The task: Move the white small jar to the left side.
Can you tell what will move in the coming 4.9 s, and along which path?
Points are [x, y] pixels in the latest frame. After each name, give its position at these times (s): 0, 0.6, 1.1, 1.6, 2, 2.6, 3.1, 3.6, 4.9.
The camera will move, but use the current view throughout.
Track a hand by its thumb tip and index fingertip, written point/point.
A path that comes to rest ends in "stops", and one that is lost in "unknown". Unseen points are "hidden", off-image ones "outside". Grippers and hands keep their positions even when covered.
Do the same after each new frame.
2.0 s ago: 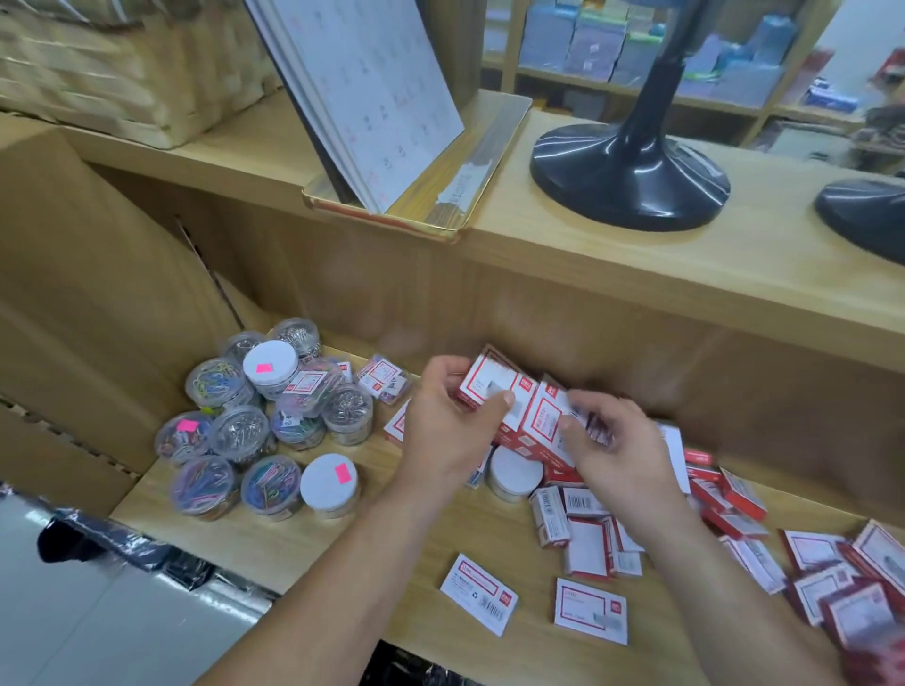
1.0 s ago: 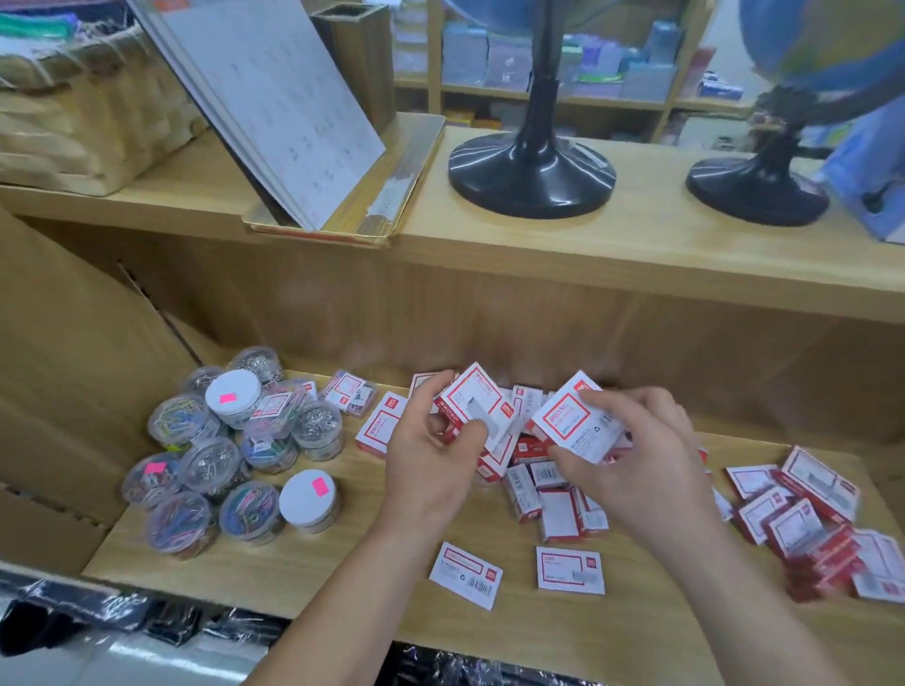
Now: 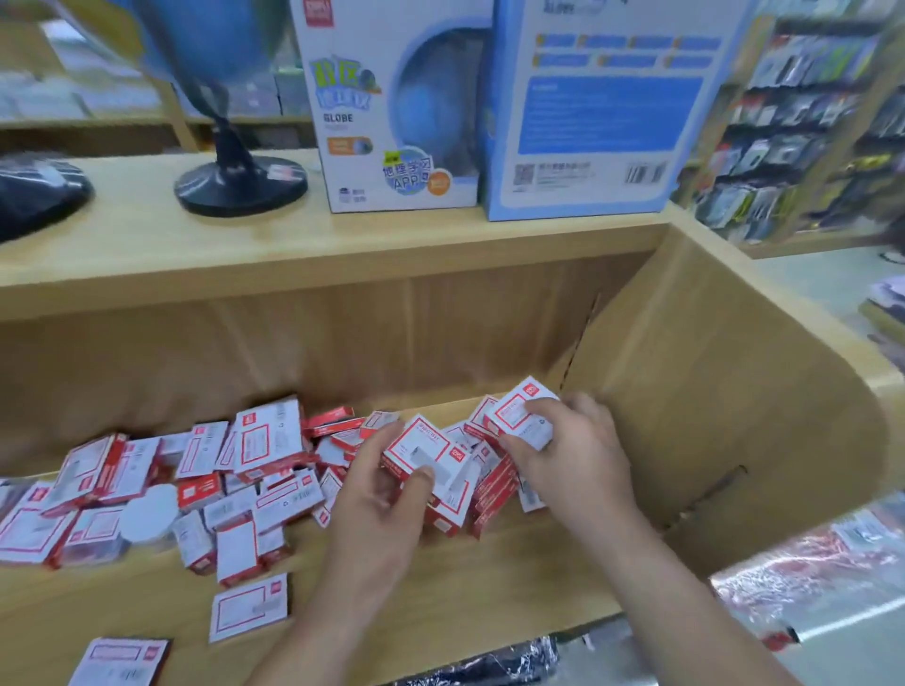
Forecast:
stack of large red and white boxes: [430, 461] [455, 420] [432, 422] stops
large red and white box: [83, 472] [83, 472] [83, 472] [78, 469] [112, 464] [101, 467] [67, 463] [461, 558] hidden
large red and white box: [269, 434] [269, 434] [269, 434] [269, 434] [257, 434] [206, 450] [208, 439] [544, 527] hidden
left hand: [427, 470]/[413, 423] [445, 431]/[437, 407] [93, 538]/[87, 519] [80, 487]/[59, 486] [119, 490]/[98, 452] [115, 494]/[83, 450] [84, 496]/[73, 433] [488, 631]/[464, 507] [24, 601]/[35, 559]
right hand: [507, 432]/[528, 399] [506, 419]/[508, 406] [132, 504]/[149, 476] [102, 532]/[116, 492] [221, 466]/[261, 435] [182, 480]/[211, 444] [171, 473]/[216, 426] [525, 568]/[540, 513] [148, 546]/[145, 519]

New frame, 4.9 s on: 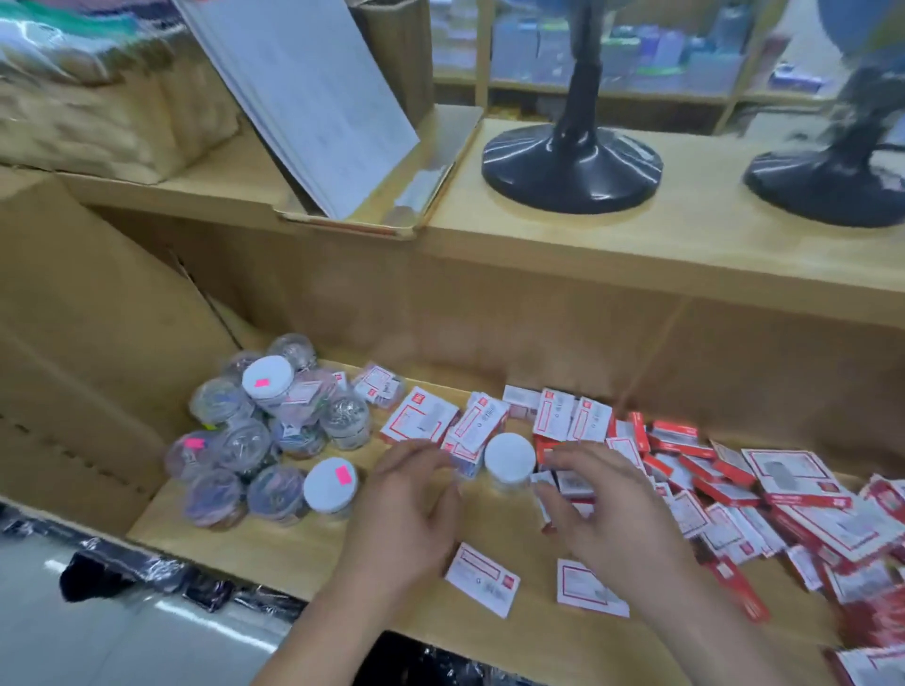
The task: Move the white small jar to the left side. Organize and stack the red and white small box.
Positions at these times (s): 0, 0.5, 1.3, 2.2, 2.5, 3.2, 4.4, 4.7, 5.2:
small white-lidded jar: [509, 461] [506, 464] [341, 400] [352, 390] stops
clear plastic box with red label: [462, 453] [393, 457] [273, 464] stops
large red and white box: [420, 419] [420, 419] hidden [420, 409] [441, 448] [469, 431] [405, 452] [598, 454] outside
small red and white box: [520, 400] [520, 400] [520, 400] [489, 407] [488, 421] [551, 423] [423, 427] [396, 428] [396, 428]
flat red and white box: [475, 424] [475, 416] hidden [490, 480] stops
left hand: [448, 492]/[453, 461] [473, 476]/[463, 429] [274, 503]/[261, 478] [444, 463]/[416, 418] [438, 469]/[426, 442] [480, 458]/[455, 415] [422, 488]/[389, 422] [587, 498]/[586, 441] [777, 587]/[773, 538]
right hand: [541, 493]/[541, 468] [491, 486]/[489, 438] [314, 425]/[328, 379] [465, 407]/[473, 386] [476, 435]/[481, 411] [563, 427]/[558, 409] [432, 408]/[427, 418] [631, 450]/[633, 428] outside

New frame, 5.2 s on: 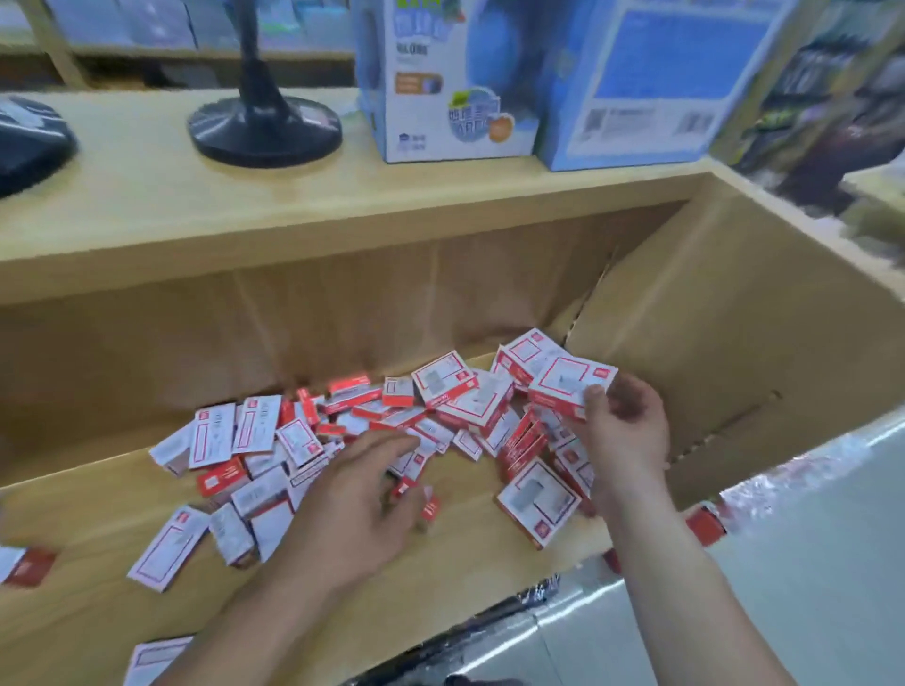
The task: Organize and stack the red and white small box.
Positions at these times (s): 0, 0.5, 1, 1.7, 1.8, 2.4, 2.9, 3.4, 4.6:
large red and white box: [573, 382] [568, 411] stops
flat red and white box: [156, 661] [179, 660] [201, 660] [308, 586] [310, 585] [287, 580] [277, 586] [257, 542] hidden
flat red and white box: [305, 582] [305, 582] [305, 582] [325, 561] [327, 559] [304, 584] [294, 589] [276, 548] hidden
flat red and white box: hidden [329, 473] [329, 473] [329, 473] [329, 473] [320, 484] [341, 467] [388, 435] [546, 370]
small red and white box: hidden [420, 490] [369, 532] [374, 528] [378, 537] stops
left hand: [425, 488]/[420, 447] [258, 539]/[257, 509] [234, 682]/[196, 636] [298, 617]/[302, 546] [297, 616]/[298, 562] [284, 610]/[274, 555] [275, 618]/[266, 570] [259, 578]/[240, 537] [537, 401]/[532, 361]
right hand: [591, 389]/[604, 377] [395, 500]/[387, 474] [368, 532]/[362, 496] [385, 548]/[374, 514] [393, 510]/[388, 487] [300, 498]/[336, 463] [319, 473]/[328, 451] [365, 438]/[375, 427] [577, 412]/[575, 394]

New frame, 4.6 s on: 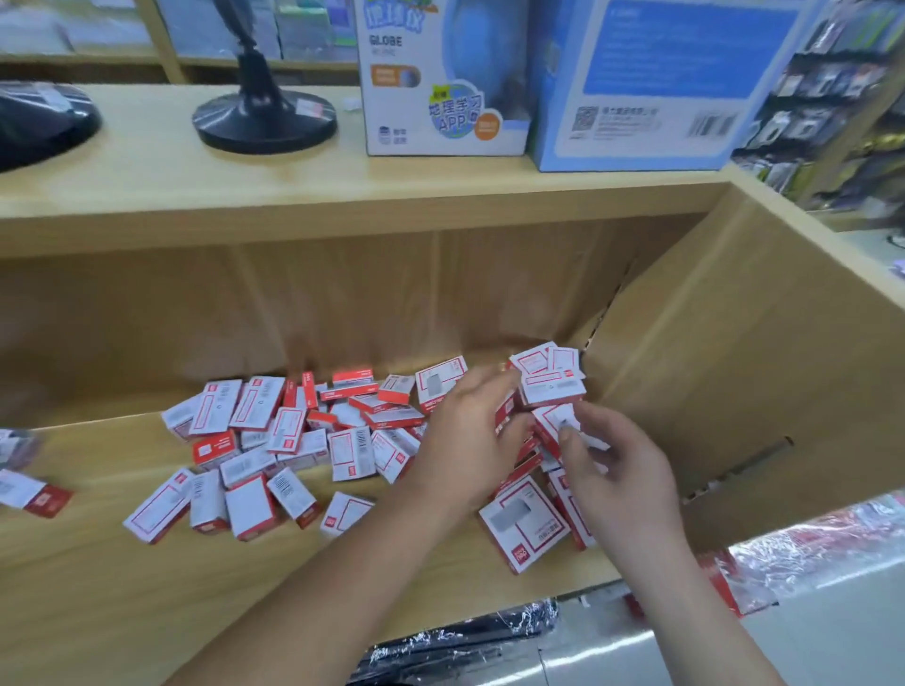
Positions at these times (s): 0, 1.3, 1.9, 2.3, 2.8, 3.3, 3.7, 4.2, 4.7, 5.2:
flat red and white box: [161, 505] [161, 505] [161, 505] [161, 505] [161, 505] [161, 505] [161, 505] [161, 505] [161, 505] [123, 542]
small red and white box: [346, 515] [346, 515] [346, 515] [346, 515] [350, 529] [300, 532] outside outside stops
small red and white box: [351, 453] [343, 480] [394, 493] [351, 493] [356, 499] [313, 503] [5, 539] [5, 495] [19, 496] [19, 496]
small red and white box: [293, 496] [293, 496] [293, 496] [306, 508] [302, 531] [125, 605] outside outside stops
small red and white box: [250, 508] [236, 515] [269, 529] [292, 538] [296, 572] [166, 626] outside outside outside outside
small red and white box: [208, 501] [208, 501] [208, 501] [208, 501] [208, 501] [208, 501] [208, 501] [208, 501] [208, 501] [168, 548]
left hand: [526, 415]/[525, 373] [272, 565]/[255, 512] [239, 596]/[257, 511] [302, 558]/[310, 470] [295, 591]/[297, 517] [178, 649]/[133, 603] [1, 670]/outside outside [157, 558]/[135, 495] [168, 581]/[143, 513]
right hand: [565, 433]/[563, 412] [345, 491]/[352, 457] [393, 522]/[390, 472] [341, 520]/[351, 468] [327, 558]/[352, 477] [270, 580]/[288, 472] outside outside [242, 478]/[225, 459] [179, 557]/[160, 524]

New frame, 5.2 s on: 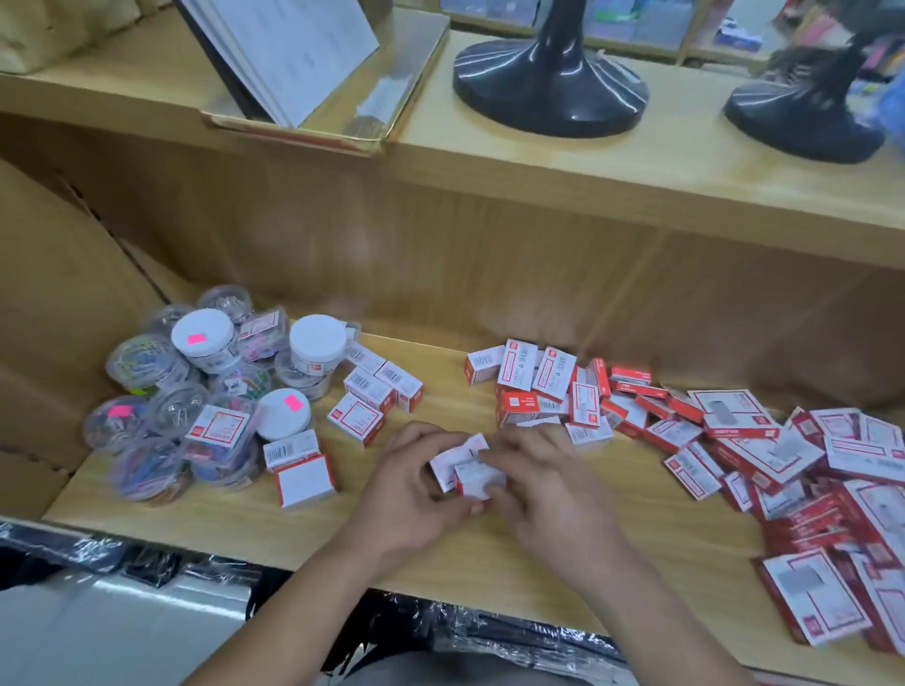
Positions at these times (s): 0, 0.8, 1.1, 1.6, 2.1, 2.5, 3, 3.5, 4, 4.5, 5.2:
flat red and white box: [455, 460] [456, 446] [456, 446] [456, 446] [456, 446] [456, 446] [455, 447] [455, 449] [544, 480] [827, 573] hidden
small red and white box: [481, 478] [548, 453] [553, 460] [564, 482] [543, 485] [476, 511] [377, 506] [391, 463] [379, 469] stops
small red and white box: [545, 432] [545, 432] [567, 427] [574, 454] [542, 454] [471, 479] [359, 467] [377, 429] [369, 437] stops
small red and white box: [588, 430] hidden hidden [618, 480] [606, 481] [545, 460] [407, 426] [404, 419] stops
left hand: [482, 508]/[476, 442] [543, 473]/[549, 410] [549, 473]/[562, 423] [562, 494]/[571, 438] [553, 507]/[544, 439] [492, 532]/[470, 462] [379, 533]/[358, 483] [391, 495]/[376, 452] [529, 503]/[542, 455] [635, 517]/[625, 459] [613, 511]/[609, 458]
right hand: [494, 491]/[483, 456] [593, 468]/[578, 388] [588, 464]/[586, 420] [625, 465]/[632, 433] [598, 490]/[612, 473] [549, 478]/[555, 441] [385, 435]/[397, 433] [467, 469]/[457, 428] [553, 505]/[545, 460] [800, 588]/[818, 564] [749, 561]/[770, 533]

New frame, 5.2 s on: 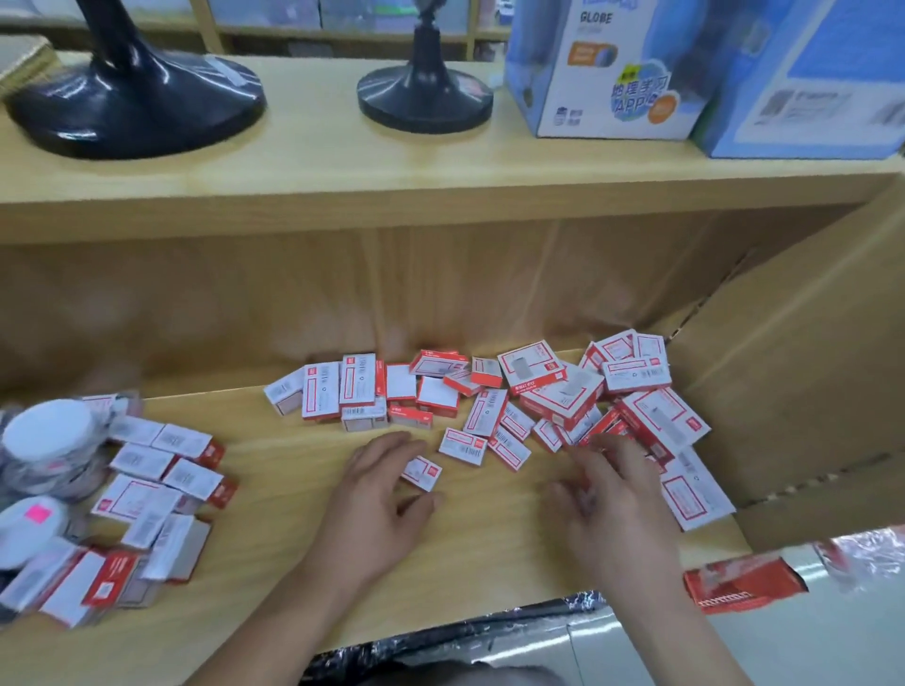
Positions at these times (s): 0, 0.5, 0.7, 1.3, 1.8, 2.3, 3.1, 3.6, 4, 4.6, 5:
flat red and white box: [321, 389] [332, 377] [340, 432] [331, 483] [307, 484] [399, 479] [477, 506] [477, 506] [477, 506] hidden hidden
flat red and white box: [358, 379] [364, 380] [367, 415] [368, 481] [363, 499] [464, 502] [538, 473] [538, 473] [538, 473] [538, 473] hidden
small red and white box: [286, 390] [286, 390] [286, 390] [286, 390] [286, 390] [286, 390] [286, 390] [297, 380] [309, 401] [254, 513] [187, 496]
small red and white box: [363, 414] [363, 414] [363, 414] [363, 414] [363, 414] [363, 414] [363, 414] [363, 414] [346, 405] [318, 503] [318, 503]
small red and white box: hidden hidden hidden [340, 424] [340, 424] [340, 424] [340, 424] [340, 424] [340, 424] [321, 452] [247, 460]
left hand: [435, 499]/[425, 447] [367, 429]/[350, 368] [368, 465]/[360, 401] [340, 494]/[325, 462] [303, 489]/[295, 459] [395, 491]/[403, 469] [412, 417]/[399, 379] [305, 438]/[298, 372] [330, 424]/[309, 386] [249, 540]/[250, 492] [169, 549]/[163, 528]
right hand: [560, 498]/[570, 467] [478, 466]/[483, 431] [416, 461]/[416, 408] [371, 474]/[377, 428] [349, 528]/[352, 472] [476, 490]/[479, 483] [522, 419]/[526, 378] [386, 424]/[380, 379] [407, 432]/[399, 410] [334, 478]/[350, 442] [241, 481]/[273, 436]

